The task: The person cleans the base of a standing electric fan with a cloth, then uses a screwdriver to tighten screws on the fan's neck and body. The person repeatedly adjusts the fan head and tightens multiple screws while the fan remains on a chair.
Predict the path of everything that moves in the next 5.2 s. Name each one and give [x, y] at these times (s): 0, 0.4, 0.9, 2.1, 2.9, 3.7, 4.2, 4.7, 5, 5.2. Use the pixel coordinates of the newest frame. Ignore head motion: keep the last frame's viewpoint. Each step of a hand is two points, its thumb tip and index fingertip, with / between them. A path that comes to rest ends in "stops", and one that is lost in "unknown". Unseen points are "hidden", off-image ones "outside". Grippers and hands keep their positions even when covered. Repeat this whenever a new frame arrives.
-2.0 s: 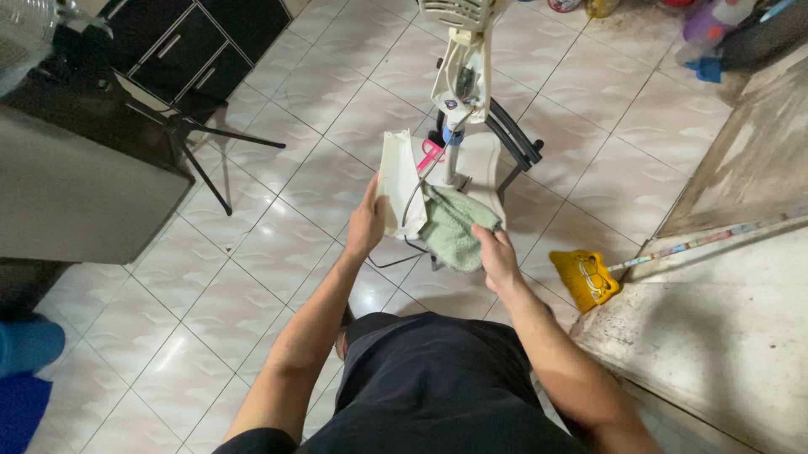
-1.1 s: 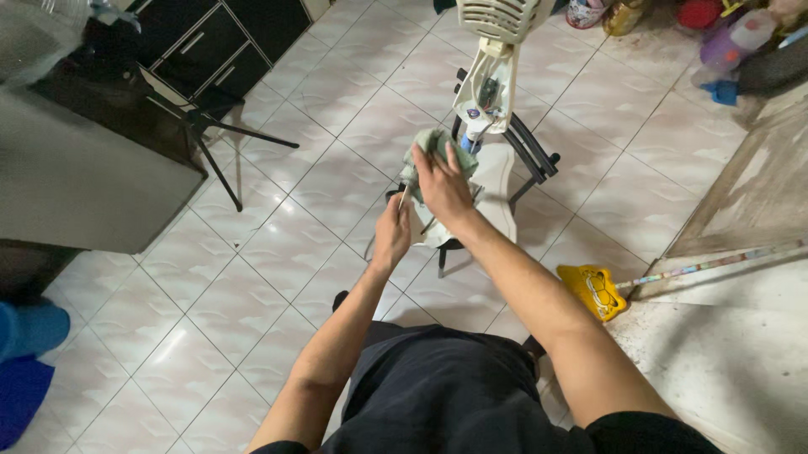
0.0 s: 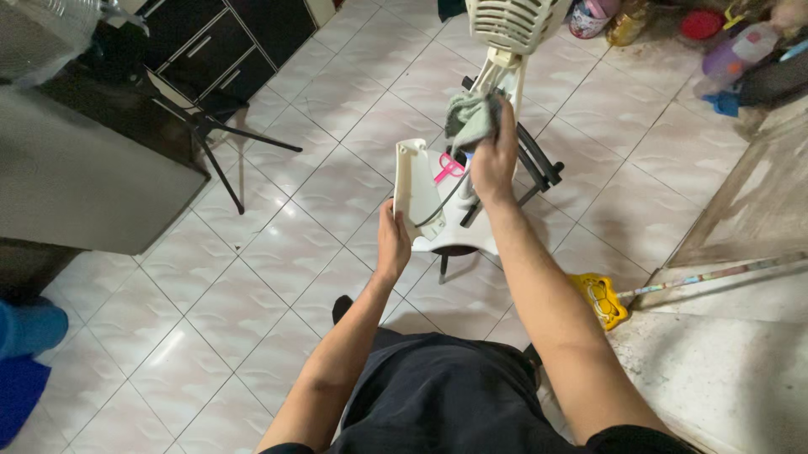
green cleaning cloth: [470, 121] [415, 210] [438, 176] [411, 207] [481, 253] [513, 188] [479, 179] [485, 149] [481, 169] [472, 146]
white plastic fan cover panel: [418, 188] [392, 173] [414, 201] [433, 170] [420, 160] [451, 200] [462, 208] [472, 239] stops
left hand: [399, 210]/[399, 200] [387, 204]/[389, 194] [415, 215]/[408, 198] [400, 159]/[417, 156] [405, 187]/[399, 179] [438, 226]/[442, 219] [437, 227]/[450, 218] [432, 213]/[440, 196] [424, 198]/[428, 185] [422, 197]/[425, 183]
right hand: [484, 119]/[481, 100] [439, 207]/[431, 196] [447, 190]/[446, 181] [420, 251]/[395, 250] [492, 238]/[498, 229] [524, 191]/[525, 176] [487, 180]/[487, 177] [459, 157]/[465, 150] [467, 175]/[467, 169] [456, 163]/[478, 136]

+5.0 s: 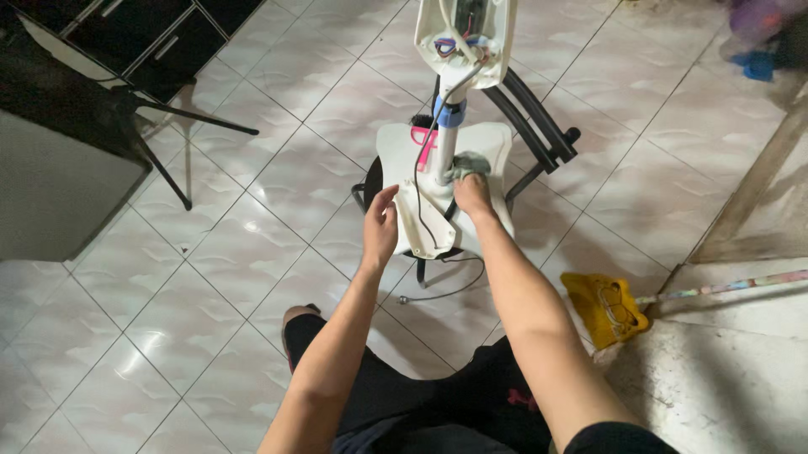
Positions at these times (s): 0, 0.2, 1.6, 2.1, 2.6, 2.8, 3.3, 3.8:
green cleaning cloth: [468, 165] [452, 138] [436, 118] [431, 128] [445, 148] [438, 185] [426, 104] [539, 67]
left hand: [391, 203]/[397, 186] [387, 203]/[392, 185] [441, 161]/[450, 137] [449, 169]/[451, 144] [456, 180]/[453, 168] [421, 172]/[434, 165] [519, 75]/[489, 69] [408, 61]/[429, 63]
right hand: [450, 172]/[450, 164] [432, 160]/[460, 125] [512, 228]/[504, 226] [512, 226]/[503, 228] [517, 234]/[507, 234] [520, 231]/[514, 224] [530, 189]/[514, 189] [569, 80]/[613, 6]

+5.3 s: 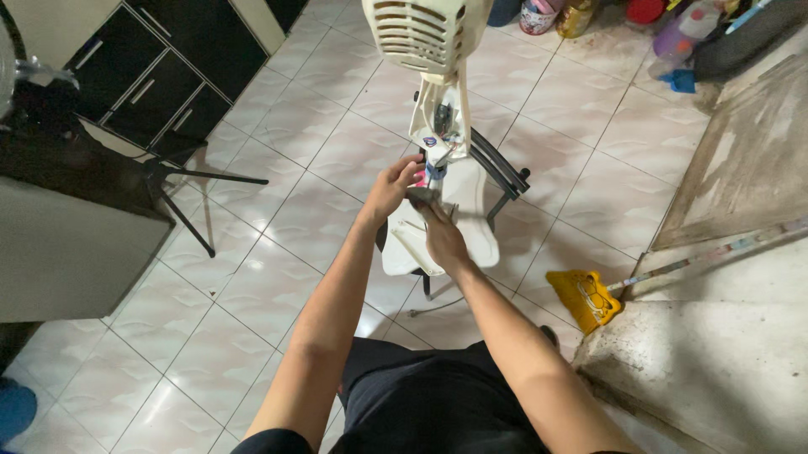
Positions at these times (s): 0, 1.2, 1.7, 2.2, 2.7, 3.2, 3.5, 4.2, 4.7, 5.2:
green cleaning cloth: [423, 201] [395, 241] [400, 231] [416, 260] stops
left hand: [414, 164]/[423, 157] [358, 266]/[367, 260] [317, 272]/[326, 264] [384, 334]/[398, 331] outside outside outside outside outside [275, 312]/[281, 306]
right hand: [431, 221]/[419, 201] [392, 232]/[396, 225] [392, 242]/[398, 232] [467, 350]/[472, 340] outside outside outside outside outside [447, 348]/[432, 337]

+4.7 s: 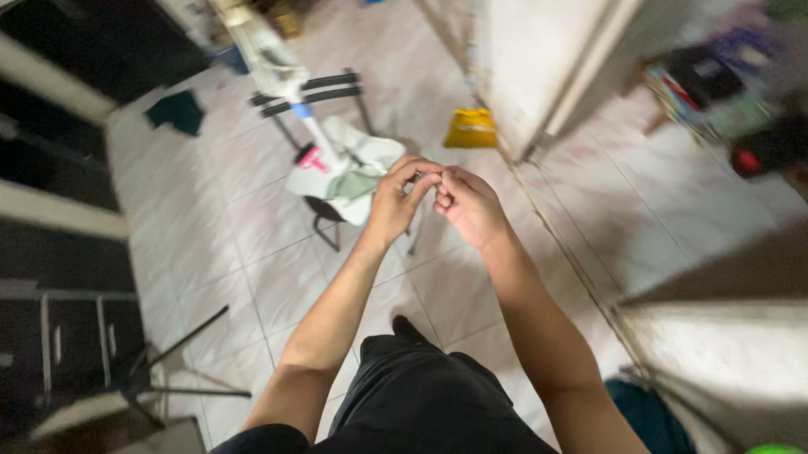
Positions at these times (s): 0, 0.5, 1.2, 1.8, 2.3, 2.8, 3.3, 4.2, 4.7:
black-handled screwdriver: hidden hidden [315, 121] [339, 87] [350, 122] [344, 91] [318, 76] [256, 39] [255, 42]
left hand: [435, 179]/[440, 169] [232, 165]/[234, 163] [248, 128]/[246, 126] [243, 110]/[245, 110] [271, 84]/[276, 83] [275, 76]/[281, 81] [257, 60]/[263, 62] [260, 55]/[266, 61] [259, 50]/[266, 58]
right hand: [451, 173]/[442, 178] [360, 95]/[348, 104] [319, 139]/[327, 135] [349, 98]/[347, 102] [363, 132]/[360, 135] [358, 109]/[355, 113] [332, 97]/[330, 101] [272, 61]/[276, 55] [270, 66]/[274, 57]

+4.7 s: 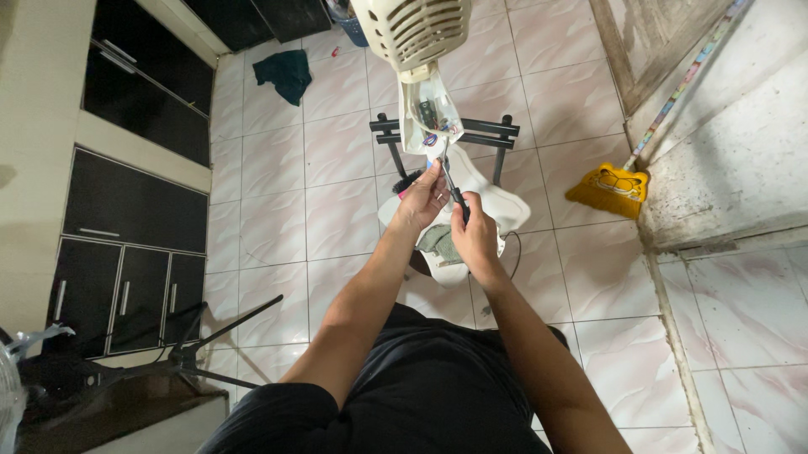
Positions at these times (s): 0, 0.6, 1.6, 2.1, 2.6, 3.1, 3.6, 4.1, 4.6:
black-handled screwdriver: [456, 194] [450, 186] [463, 193] [458, 191] [467, 183] [441, 168] [417, 172] [421, 189] [443, 195]
left hand: [435, 161]/[440, 170] [435, 163]/[439, 166] [388, 160]/[397, 158] [409, 135]/[411, 115] [416, 123]/[420, 99] [409, 123]/[410, 97] [393, 123]/[404, 99] [394, 136]/[401, 114] [401, 141]/[401, 119]
right hand: [455, 206]/[462, 196] [455, 210]/[452, 190] [471, 199]/[466, 202] [470, 193]/[463, 201] [484, 182]/[465, 196] [447, 184]/[455, 174] [424, 198]/[422, 186] [441, 216]/[401, 201] [449, 197]/[451, 201]

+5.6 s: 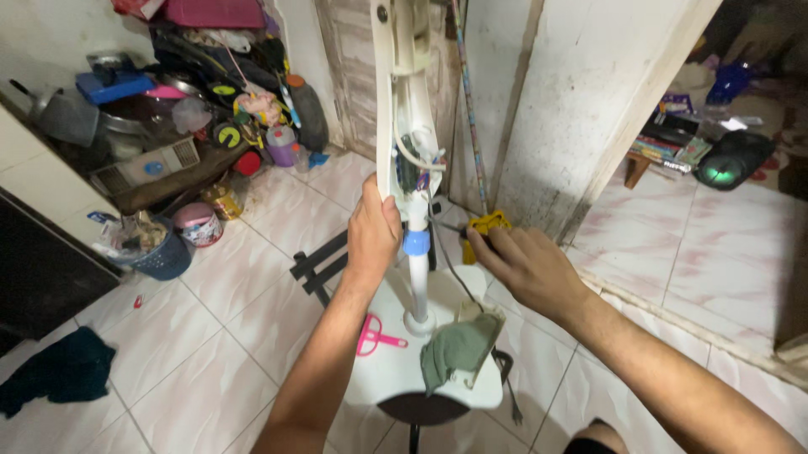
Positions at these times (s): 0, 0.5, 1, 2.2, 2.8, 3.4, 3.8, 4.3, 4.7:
black-handled screwdriver: [462, 232] [464, 234] [472, 236] [477, 236] [483, 234] [480, 236] [481, 237] [470, 234] [470, 236]
left hand: [390, 195]/[381, 172] [392, 194]/[382, 169] [389, 199]/[390, 176] [417, 244]/[407, 218] [421, 250]/[414, 221] stops
right hand: [500, 263]/[475, 235] [494, 259]/[484, 246] [494, 260]/[489, 246] [487, 249]/[490, 231] [502, 240]/[491, 219] [499, 249]/[486, 221] [493, 249]/[492, 218] [503, 258]/[478, 249] [491, 233]/[487, 241]

